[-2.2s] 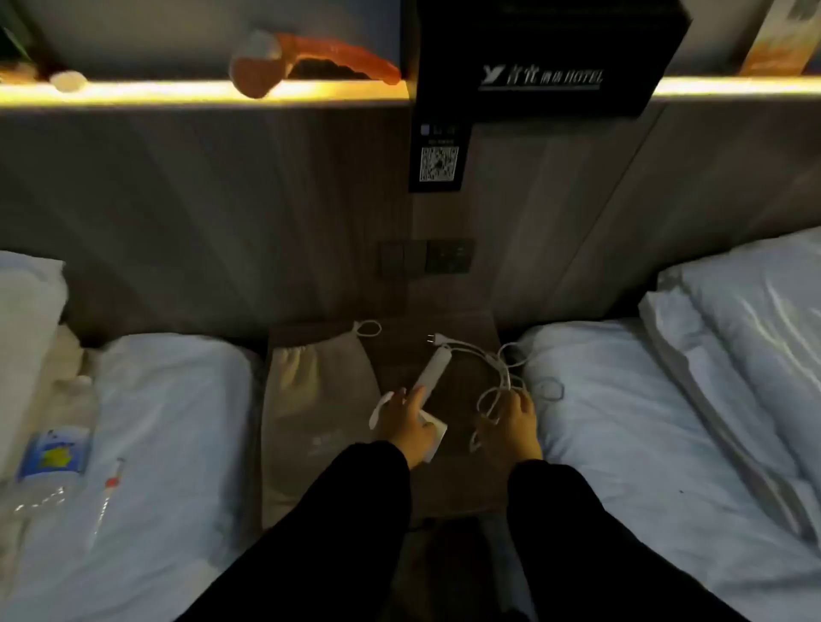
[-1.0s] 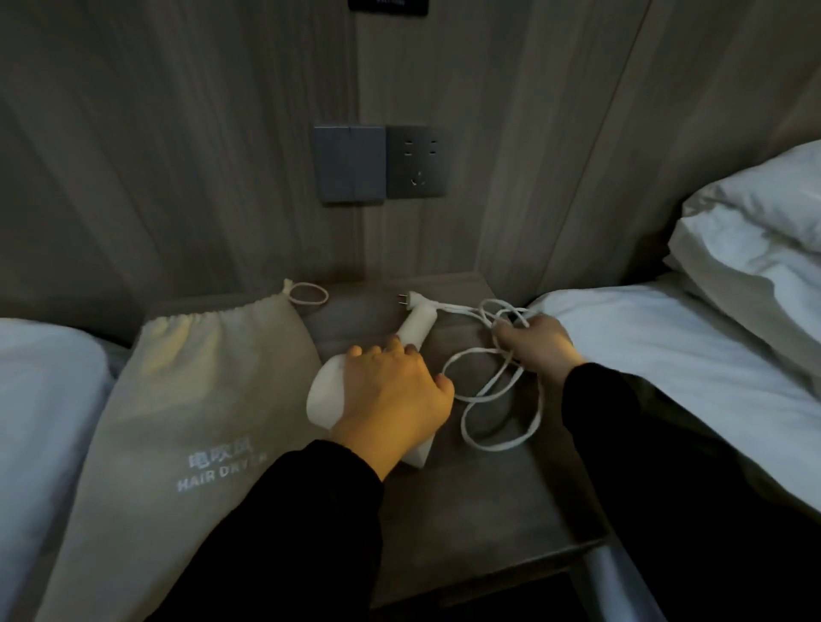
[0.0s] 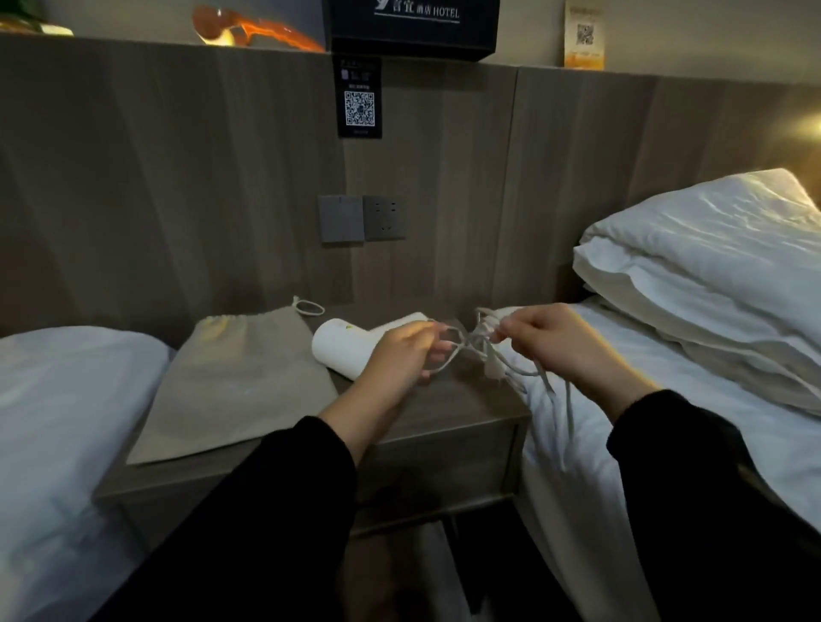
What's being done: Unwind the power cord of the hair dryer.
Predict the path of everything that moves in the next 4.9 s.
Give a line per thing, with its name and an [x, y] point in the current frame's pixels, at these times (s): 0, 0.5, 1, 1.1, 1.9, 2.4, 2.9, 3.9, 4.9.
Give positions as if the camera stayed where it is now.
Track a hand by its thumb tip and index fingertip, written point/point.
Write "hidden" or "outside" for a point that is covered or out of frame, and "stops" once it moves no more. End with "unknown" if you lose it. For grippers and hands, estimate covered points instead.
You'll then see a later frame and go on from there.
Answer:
white power cord: [485, 344] [466, 393] [452, 401] [453, 403] [445, 388] [470, 408] [466, 410] [461, 424] [510, 386]
left hand: [436, 328]/[452, 327] [447, 403]/[452, 394] [440, 418]/[445, 410] [433, 418]/[440, 409] [418, 415]/[429, 408] [427, 443]/[435, 440] [468, 396]/[476, 406] [444, 390]/[449, 394] [473, 376]/[461, 374]
right hand: [498, 317]/[494, 345] [448, 459]/[443, 446] [477, 398]/[472, 388] [489, 389]/[485, 388] [506, 423]/[483, 437] [502, 422]/[486, 418] [496, 407]/[494, 432] [507, 489]/[487, 502] [554, 392]/[538, 391]

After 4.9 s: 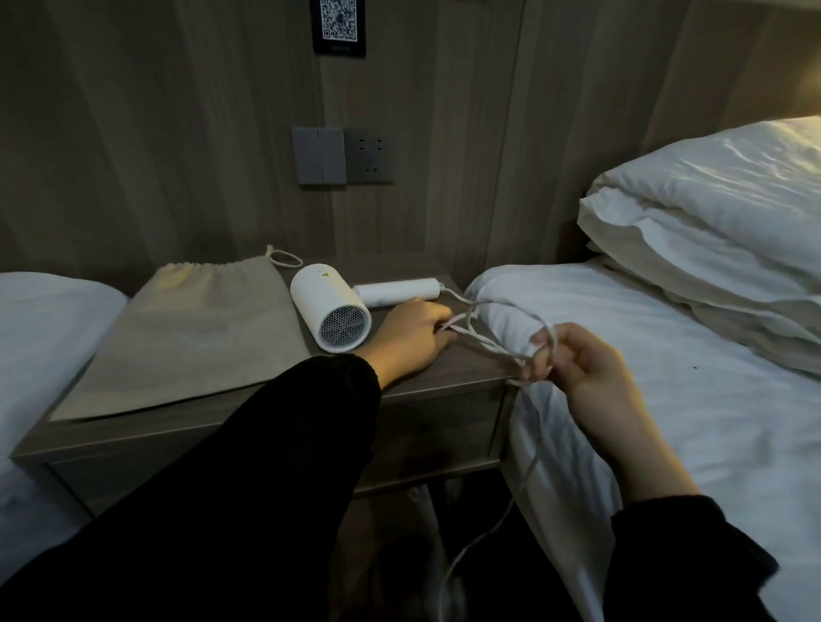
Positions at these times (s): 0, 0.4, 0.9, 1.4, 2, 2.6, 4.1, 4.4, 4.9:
white hair dryer: [337, 304] [337, 304] [337, 304] [337, 304] [337, 304] [337, 304] [337, 304] [361, 294] [348, 300]
white power cord: [500, 344] [481, 322] [493, 323] [471, 354] [489, 364] [522, 328] [514, 348] [521, 375] [500, 344]
left hand: [459, 333]/[447, 331] [438, 288]/[444, 307] [453, 302]/[454, 316] [431, 295]/[444, 307] [433, 307]/[438, 315] [423, 310]/[429, 325] [483, 325]/[467, 343] [388, 278]/[365, 259] [370, 288]/[318, 287]
right hand: [550, 350]/[531, 347] [556, 401]/[547, 396] [486, 383]/[497, 392] [549, 402]/[538, 400] [510, 375]/[520, 338] [553, 380]/[560, 362] [515, 356]/[515, 364] [510, 385]/[521, 393] [509, 341]/[516, 380]

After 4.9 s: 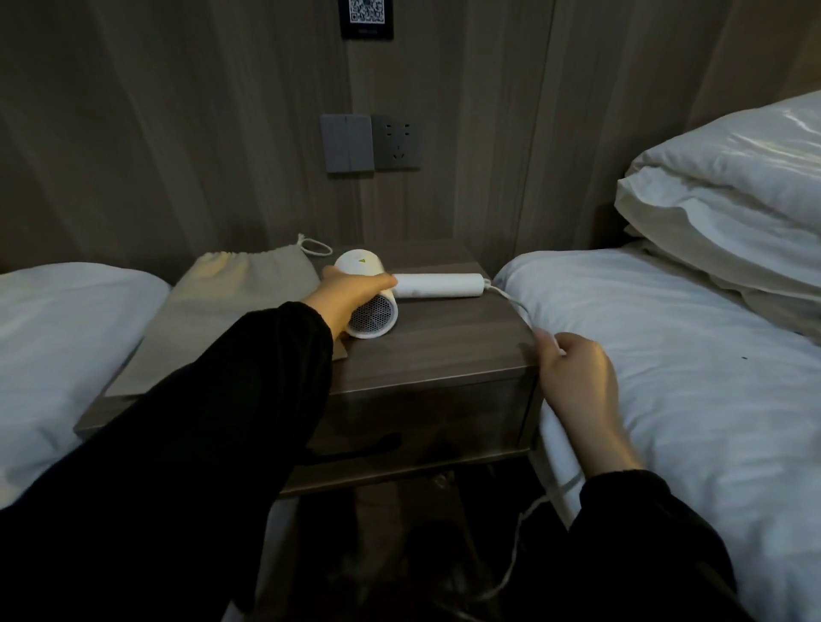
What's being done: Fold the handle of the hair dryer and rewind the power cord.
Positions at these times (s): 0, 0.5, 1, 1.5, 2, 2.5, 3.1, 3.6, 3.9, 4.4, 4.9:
white hair dryer: [377, 287] [374, 295] [392, 359] [343, 428] [337, 420] [336, 451] [357, 460] [425, 507] [406, 510] [398, 430] [363, 380]
white power cord: [532, 331] [542, 427] [504, 565] [476, 620] [469, 605] outside outside [501, 621] outside [519, 495] [423, 431]
left hand: [399, 275]/[348, 274] [386, 305]/[337, 253] [407, 399]/[373, 296] [353, 447]/[347, 370] [358, 429]/[335, 359] [342, 380]/[316, 349] [341, 391]/[313, 389] [393, 540]/[415, 427] [379, 530]/[393, 448] [383, 505]/[379, 435] [379, 427]/[352, 394]
right hand: [541, 328]/[548, 368] [538, 347]/[587, 288] [468, 401]/[481, 378] [419, 443]/[461, 466] [421, 421]/[473, 468] [420, 425]/[458, 478] [421, 407]/[436, 475] [443, 447]/[516, 468] [436, 445]/[485, 468] [524, 378]/[500, 389] [422, 481]/[428, 440]

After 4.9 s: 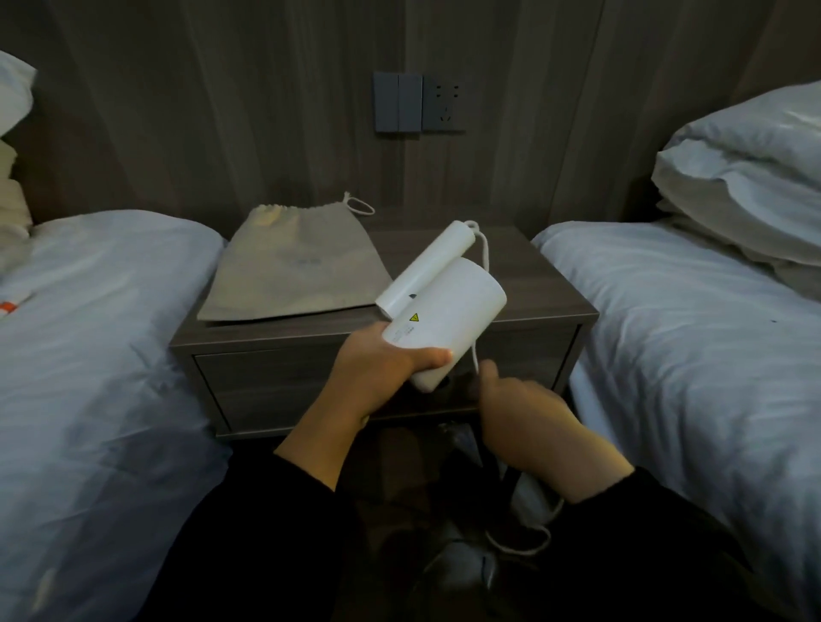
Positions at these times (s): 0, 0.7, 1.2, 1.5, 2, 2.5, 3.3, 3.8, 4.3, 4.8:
white hair dryer: [443, 305] [452, 327] [466, 382] [483, 402] [503, 405] [508, 416] [467, 401] [468, 348] [453, 326] [444, 321]
white power cord: [478, 365] [537, 465] [535, 435] [542, 462] [562, 465] [562, 469] [528, 419] [519, 412] [499, 364] [499, 354]
left hand: [448, 352]/[417, 328] [437, 384]/[413, 314] [437, 427]/[439, 353] [448, 442]/[453, 370] [473, 450]/[482, 334] [471, 468]/[513, 380] [429, 456]/[462, 364] [451, 411]/[443, 300] [454, 397]/[420, 280] [463, 396]/[409, 270]
right hand: [477, 407]/[481, 375] [499, 339]/[478, 336] [535, 352]/[513, 347] [522, 340]/[517, 338] [529, 338]/[514, 352] [515, 343]/[514, 366] [554, 326]/[558, 337] [500, 361]/[491, 359] [508, 315]/[462, 336] [509, 339]/[472, 328]

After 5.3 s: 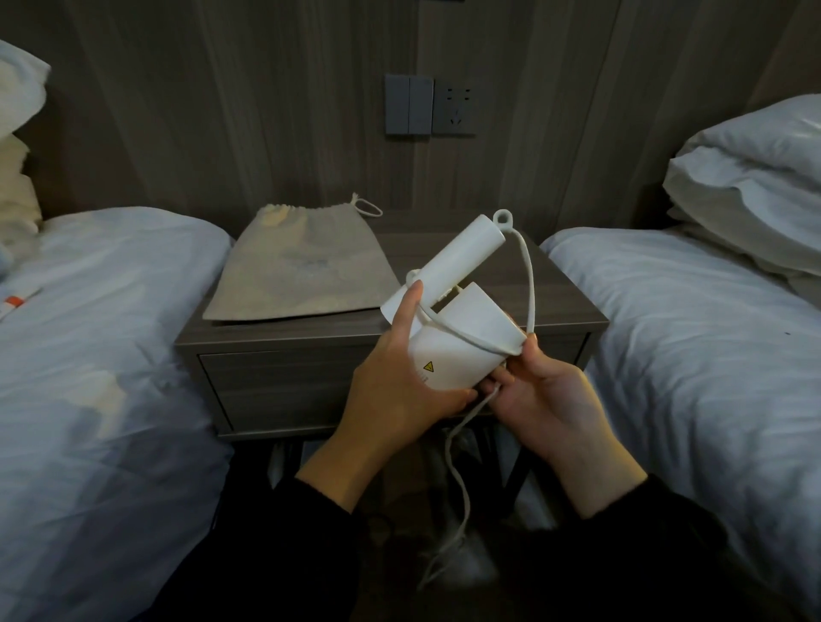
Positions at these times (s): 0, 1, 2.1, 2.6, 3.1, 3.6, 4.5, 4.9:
white hair dryer: [457, 323] [481, 353] [456, 330] [450, 330] [459, 366] [476, 394] [501, 427] [501, 428]
white power cord: [507, 357] [516, 396] [491, 376] [495, 376] [488, 409] [505, 430] [517, 456] [517, 459]
left hand: [482, 394]/[420, 273] [490, 419]/[463, 297] [469, 389]/[428, 290] [453, 385]/[434, 283] [446, 419]/[464, 319] [445, 441]/[480, 345] [471, 467]/[521, 379] [475, 471]/[521, 382]
right hand: [513, 335]/[493, 321] [532, 399]/[506, 369] [497, 365]/[506, 413] [499, 385]/[512, 407] [488, 402]/[538, 395] [519, 376]/[558, 367] [520, 355]/[513, 354] [504, 349]/[512, 354]

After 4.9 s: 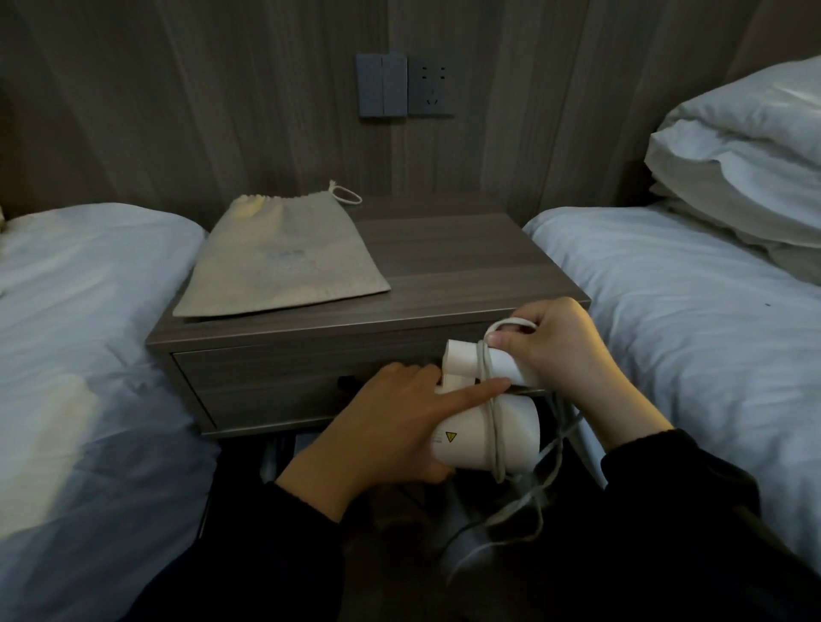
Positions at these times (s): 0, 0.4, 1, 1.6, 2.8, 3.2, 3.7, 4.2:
white hair dryer: [484, 413] [470, 404] [461, 373] [431, 328] [404, 304] [431, 314] [395, 296] [441, 351]
white power cord: [500, 442] [482, 436] [511, 426] [484, 339] [442, 331] [467, 351] [439, 332] [469, 381]
left hand: [459, 457]/[501, 366] [436, 447]/[472, 360] [438, 443]/[453, 330] [431, 379]/[405, 281] [415, 362]/[368, 259] [432, 375]/[414, 262] [396, 359]/[375, 263] [431, 402]/[441, 300]
right hand: [485, 333]/[493, 338] [516, 324]/[543, 344] [543, 329]/[545, 335] [494, 337]/[499, 357] [445, 357]/[447, 382] [478, 372]/[511, 396] [506, 345]/[511, 361] [489, 338]/[535, 346]

